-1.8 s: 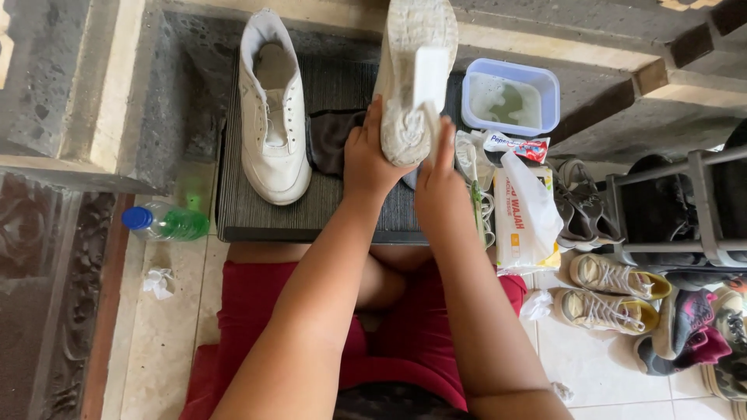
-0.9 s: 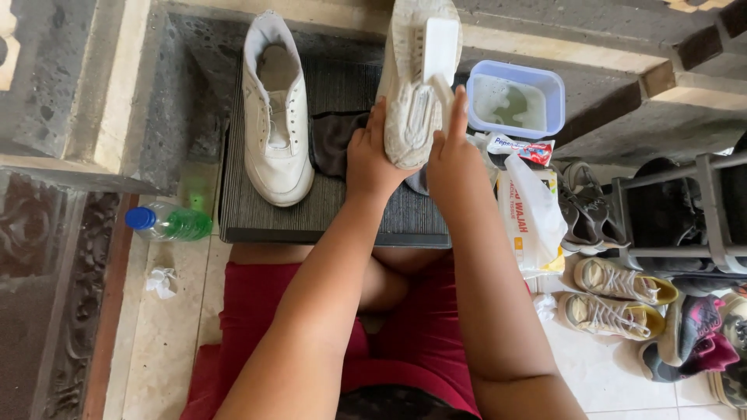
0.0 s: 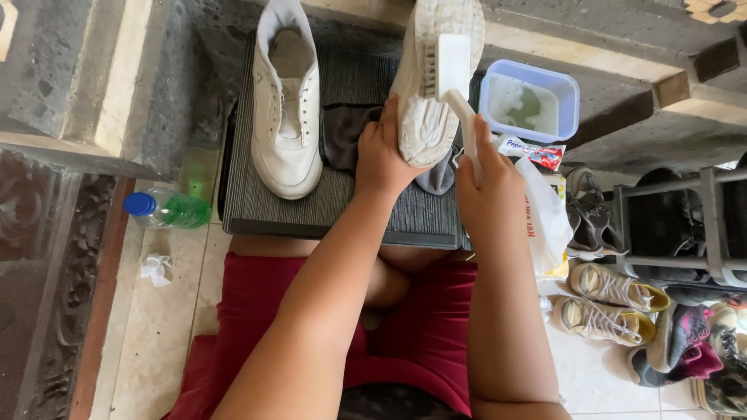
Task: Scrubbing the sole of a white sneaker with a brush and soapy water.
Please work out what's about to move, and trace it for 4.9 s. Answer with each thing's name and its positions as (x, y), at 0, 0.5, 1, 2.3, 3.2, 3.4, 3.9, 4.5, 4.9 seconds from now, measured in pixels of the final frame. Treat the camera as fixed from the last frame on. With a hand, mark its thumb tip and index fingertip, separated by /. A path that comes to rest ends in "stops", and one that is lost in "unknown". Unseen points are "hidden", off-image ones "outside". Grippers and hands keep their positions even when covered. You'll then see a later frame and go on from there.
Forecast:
white scrub brush: (454, 92) (460, 113) (463, 127) (439, 142) (452, 119) (459, 81) (443, 145) (451, 119) (464, 84)
right hand: (469, 160)/(481, 121) (477, 176)/(478, 131) (482, 189)/(486, 146) (448, 202)/(453, 160) (460, 186)/(467, 140) (464, 147)/(475, 100) (439, 217)/(449, 172) (447, 195)/(460, 143) (456, 161)/(470, 113)

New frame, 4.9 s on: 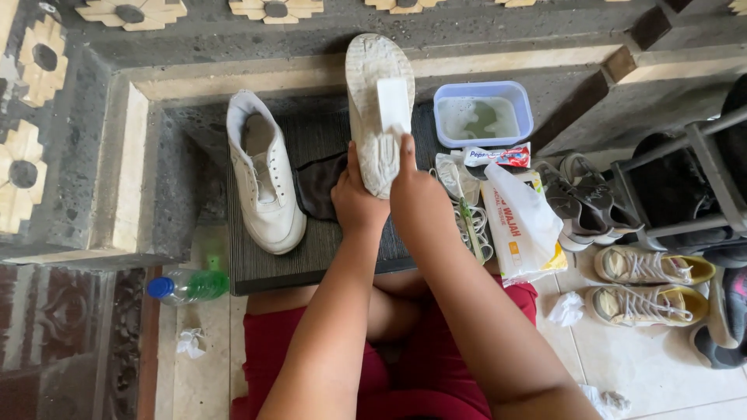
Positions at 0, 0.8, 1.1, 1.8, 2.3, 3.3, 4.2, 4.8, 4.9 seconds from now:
white scrub brush: (396, 123) (398, 115) (393, 157) (398, 115) (397, 121) (381, 103) (385, 112) (379, 143) (384, 117)
right hand: (410, 187)/(409, 144) (413, 176)/(405, 137) (409, 221)/(406, 174) (414, 163)/(415, 126) (411, 170)/(414, 134) (393, 158)/(388, 125) (402, 179)/(398, 134) (396, 208)/(390, 162) (398, 180)/(396, 134)

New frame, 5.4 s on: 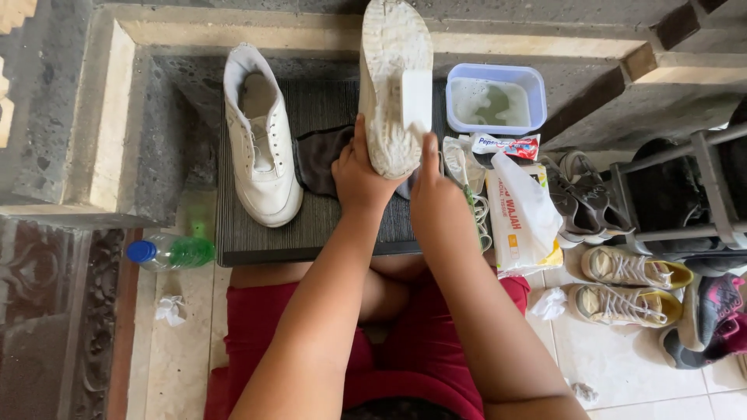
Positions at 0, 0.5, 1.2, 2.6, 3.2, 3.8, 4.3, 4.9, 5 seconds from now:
white scrub brush: (418, 120) (412, 74) (406, 154) (405, 134) (406, 148) (400, 176) (428, 147) (404, 184) (407, 165)
right hand: (427, 182)/(433, 139) (426, 143)/(427, 107) (416, 213)/(423, 175) (424, 199)/(422, 150) (420, 209)/(421, 173) (416, 240)/(416, 195) (441, 203)/(442, 163) (416, 246)/(418, 219) (422, 227)/(425, 194)

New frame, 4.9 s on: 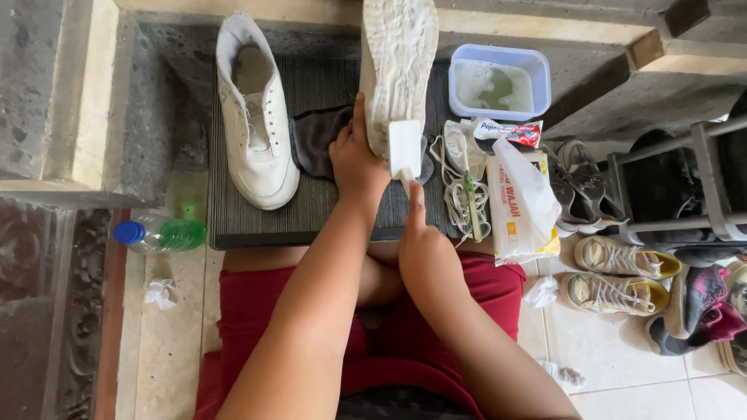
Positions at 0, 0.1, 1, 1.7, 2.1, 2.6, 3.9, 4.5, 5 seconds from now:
white scrub brush: (405, 168) (409, 148) (390, 128) (401, 168) (425, 74) (407, 170) (409, 93) (418, 55) (402, 163)
right hand: (416, 232)/(418, 204) (422, 212)/(426, 178) (405, 200)/(403, 146) (415, 224)/(418, 187) (434, 138)/(438, 112) (417, 230)/(422, 203) (422, 167)/(424, 110) (431, 133)/(439, 66) (418, 231)/(415, 182)

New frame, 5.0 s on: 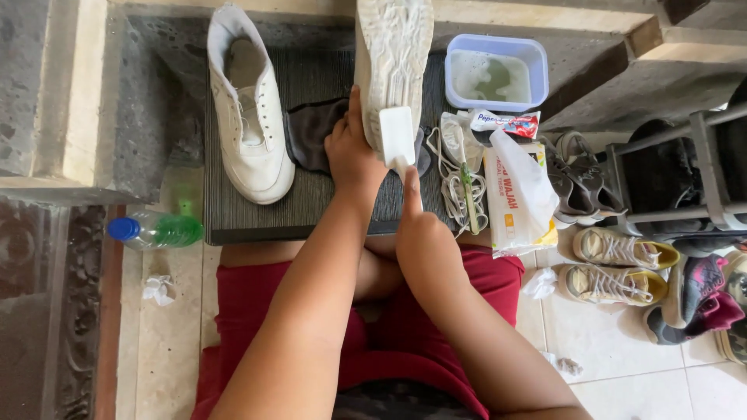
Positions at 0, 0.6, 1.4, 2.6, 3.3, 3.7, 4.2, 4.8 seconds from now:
white scrub brush: (399, 156) (402, 113) (409, 71) (404, 143) (403, 88) (405, 134) (405, 102) (408, 64)
left hand: (395, 138)/(352, 89) (400, 139)/(350, 88) (394, 133)/(350, 89) (402, 140)/(351, 88) (393, 135)/(349, 88) (405, 139)/(352, 89) (401, 136)/(353, 88) (411, 137)/(350, 88)
right hand: (416, 225)/(412, 175) (415, 186)/(415, 132) (418, 148)/(424, 85) (418, 204)/(423, 158) (411, 153)/(418, 103) (419, 209)/(444, 143) (412, 163)/(398, 167) (412, 136)/(432, 81)

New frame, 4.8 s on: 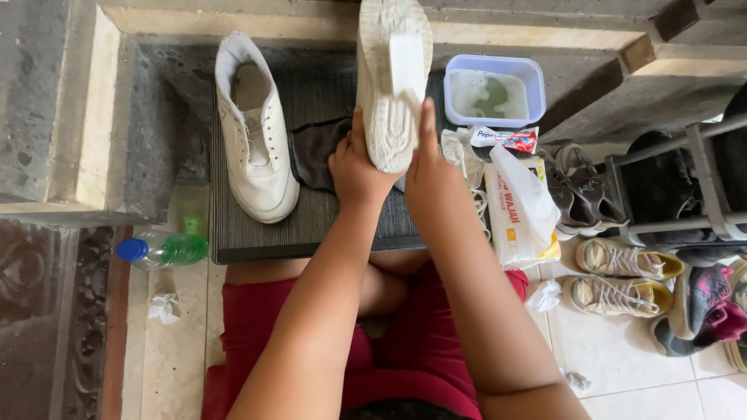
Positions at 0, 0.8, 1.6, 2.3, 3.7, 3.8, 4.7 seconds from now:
white scrub brush: (409, 89) (402, 91) (389, 88) (406, 104) (409, 161) (408, 159) (405, 116)
left hand: (413, 156)/(353, 110) (402, 156)/(354, 111) (390, 147)/(353, 112) (404, 157)/(352, 112) (403, 162)/(355, 113) (404, 161)/(354, 112) (398, 155)/(353, 111)
right hand: (414, 156)/(432, 104) (415, 161)/(416, 109) (407, 165)/(406, 108) (423, 172)/(424, 127) (427, 242)/(434, 225) (428, 241)/(437, 230) (416, 201)/(413, 148)

